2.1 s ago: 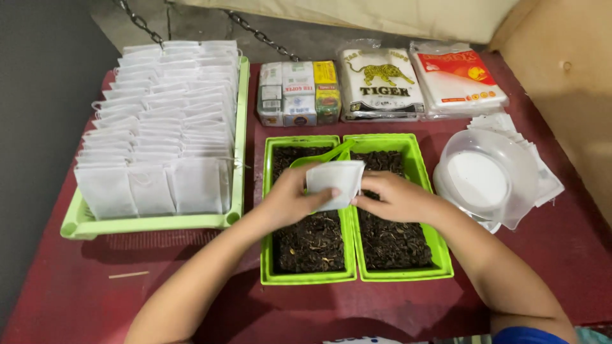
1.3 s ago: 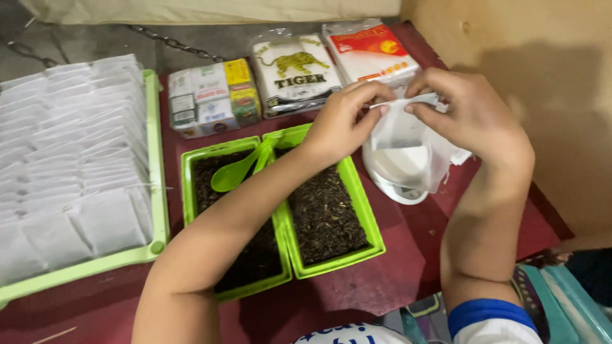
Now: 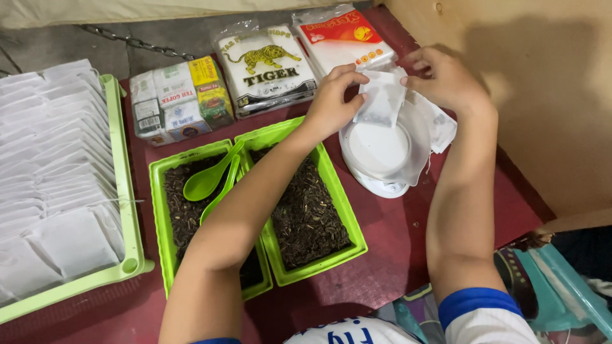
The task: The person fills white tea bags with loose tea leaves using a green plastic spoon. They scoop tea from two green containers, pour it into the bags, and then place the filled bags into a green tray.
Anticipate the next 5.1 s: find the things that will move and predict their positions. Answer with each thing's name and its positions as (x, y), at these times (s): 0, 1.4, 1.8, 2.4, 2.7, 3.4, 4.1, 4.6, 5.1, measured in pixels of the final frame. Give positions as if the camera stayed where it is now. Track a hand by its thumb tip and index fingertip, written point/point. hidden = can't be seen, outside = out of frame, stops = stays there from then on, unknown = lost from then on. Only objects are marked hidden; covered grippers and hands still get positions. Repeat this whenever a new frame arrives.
white tea bag: (381, 98) (379, 97) (380, 97) (355, 104) (287, 157) (181, 232) (77, 266) (13, 283) outside
left hand: (363, 97)/(367, 82) (359, 97)/(364, 86) (361, 96)/(361, 74) (341, 105)/(350, 89) (277, 151)/(273, 146) (158, 229)/(139, 213) (57, 261)/(63, 253) outside/(6, 259) outside
right hand: (405, 80)/(406, 63) (397, 87)/(395, 64) (399, 86)/(390, 66) (378, 94)/(369, 75) (304, 159)/(286, 117) (214, 228)/(178, 172) (114, 226)/(107, 225) (55, 248)/(18, 258) (46, 242)/(33, 245)

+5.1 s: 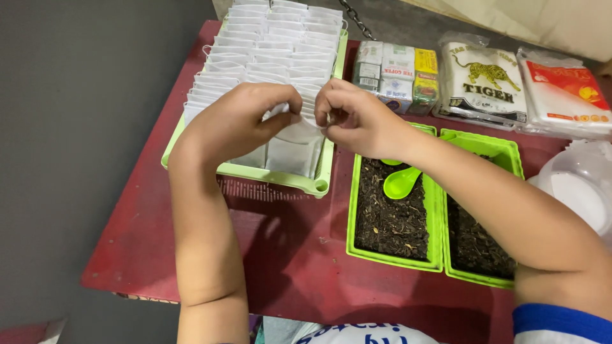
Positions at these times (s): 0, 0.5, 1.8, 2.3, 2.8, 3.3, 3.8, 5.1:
white tea bag: (298, 134) (295, 140) (288, 140) stops
white tea bag: hidden hidden hidden hidden hidden hidden outside (528, 138)
left hand: (288, 115)/(296, 116) (282, 119)/(289, 123) (269, 119)/(275, 112) (274, 119)/(274, 115) (365, 132)/(369, 124) (542, 153)/(546, 142) outside (516, 154)/(520, 119)
right hand: (324, 128)/(320, 125) (322, 118)/(308, 113) (305, 144)/(300, 108) (325, 156)/(323, 129) (501, 131)/(505, 105) outside outside (564, 147)/(595, 106)

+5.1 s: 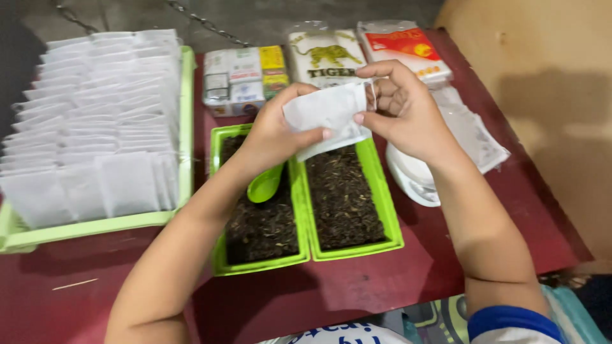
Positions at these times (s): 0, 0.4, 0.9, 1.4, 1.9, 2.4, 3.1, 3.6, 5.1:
white tea bag: (328, 118) (272, 174) (273, 172) (271, 194) (286, 195) (283, 197) (279, 180) (275, 178) (280, 150)
left hand: (328, 133)/(319, 101) (271, 160)/(276, 151) (272, 170)/(272, 148) (269, 172)/(277, 168) (274, 181)/(278, 169) (285, 197)/(287, 170) (271, 200)/(271, 184) (249, 180)/(264, 177) (267, 150)/(263, 151)
right hand: (355, 117)/(359, 76) (289, 160)/(277, 128) (307, 164)/(293, 166) (313, 178)/(304, 174) (308, 188)/(309, 179) (306, 187)/(301, 181) (297, 180)/(293, 176) (297, 181)/(300, 176) (301, 166)/(278, 161)

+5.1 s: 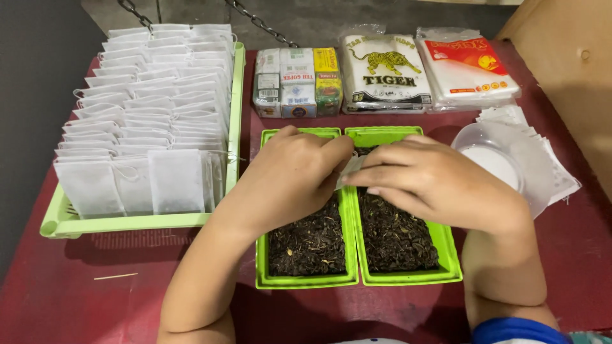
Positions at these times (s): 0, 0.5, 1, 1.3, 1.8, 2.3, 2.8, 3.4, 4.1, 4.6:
white tea bag: (350, 169) (344, 162) (341, 167) (342, 167) (345, 175) (347, 177) (357, 176) (357, 165) (361, 157) (361, 151)
left hand: (334, 166)/(332, 168) (324, 166)/(337, 158) (330, 157)/(329, 164) (338, 163)/(330, 163) (350, 163)/(332, 168) (355, 152)/(367, 125) (349, 154)/(371, 131) (336, 171)/(368, 132) (330, 176)/(345, 152) (346, 187)/(367, 139)
right hand: (374, 190)/(346, 180) (372, 185)/(368, 184) (367, 176)/(353, 156) (367, 177)/(344, 167) (366, 177)/(357, 169) (372, 177)/(364, 166) (375, 190)/(362, 167) (376, 166)/(371, 166) (379, 158)/(404, 164) (379, 166)/(389, 164)

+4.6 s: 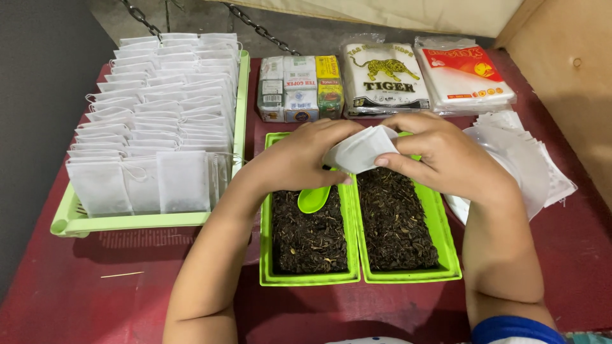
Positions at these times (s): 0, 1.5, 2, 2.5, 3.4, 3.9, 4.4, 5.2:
white tea bag: (362, 150) (355, 144) (365, 145) (366, 143) (287, 141) stops
green plastic spoon: (318, 195) (318, 195) (318, 195) (318, 195) (320, 180) (388, 136) (380, 147) (369, 159)
left hand: (348, 186)/(368, 139) (334, 158)/(353, 128) (366, 196)/(367, 103) (371, 171)/(369, 118) (307, 148)/(290, 120) (301, 139)/(283, 121) (302, 139)/(284, 123) (305, 143)/(290, 123)
right hand: (380, 164)/(390, 163) (385, 153)/(399, 157) (375, 150)/(406, 157) (368, 157)/(383, 166) (360, 170)/(355, 159) (432, 129)/(424, 127) (416, 136)/(412, 133) (374, 164)/(356, 141)

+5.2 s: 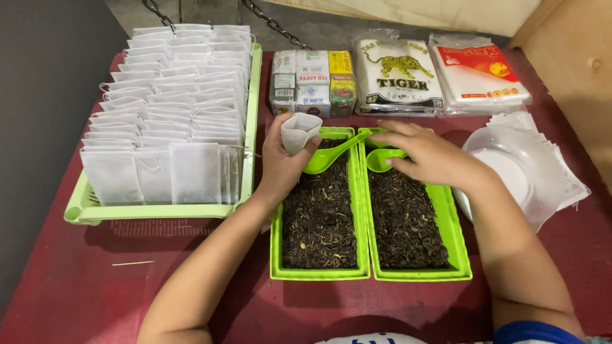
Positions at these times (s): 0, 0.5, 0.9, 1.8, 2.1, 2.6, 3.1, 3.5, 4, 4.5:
white tea bag: (299, 134) (275, 117) (293, 123) (294, 132) (293, 132) stops
green plastic spoon: (333, 154) (333, 154) (332, 179) (337, 194) (329, 196) (321, 207) (335, 166) (338, 224) (320, 233) (339, 156)
left hand: (318, 139)/(303, 118) (299, 123)/(281, 107) (314, 126)/(297, 109) (314, 134)/(298, 120) (312, 132)/(297, 120) (311, 133)/(293, 119) stops
right hand: (387, 162)/(369, 138) (367, 146)/(357, 129) (327, 164)/(328, 139) (361, 194)/(361, 185) (356, 195)/(351, 192) (341, 206)/(341, 211) (353, 164)/(341, 161) (359, 215)/(348, 218) (335, 240)/(353, 245) (358, 159)/(352, 151)

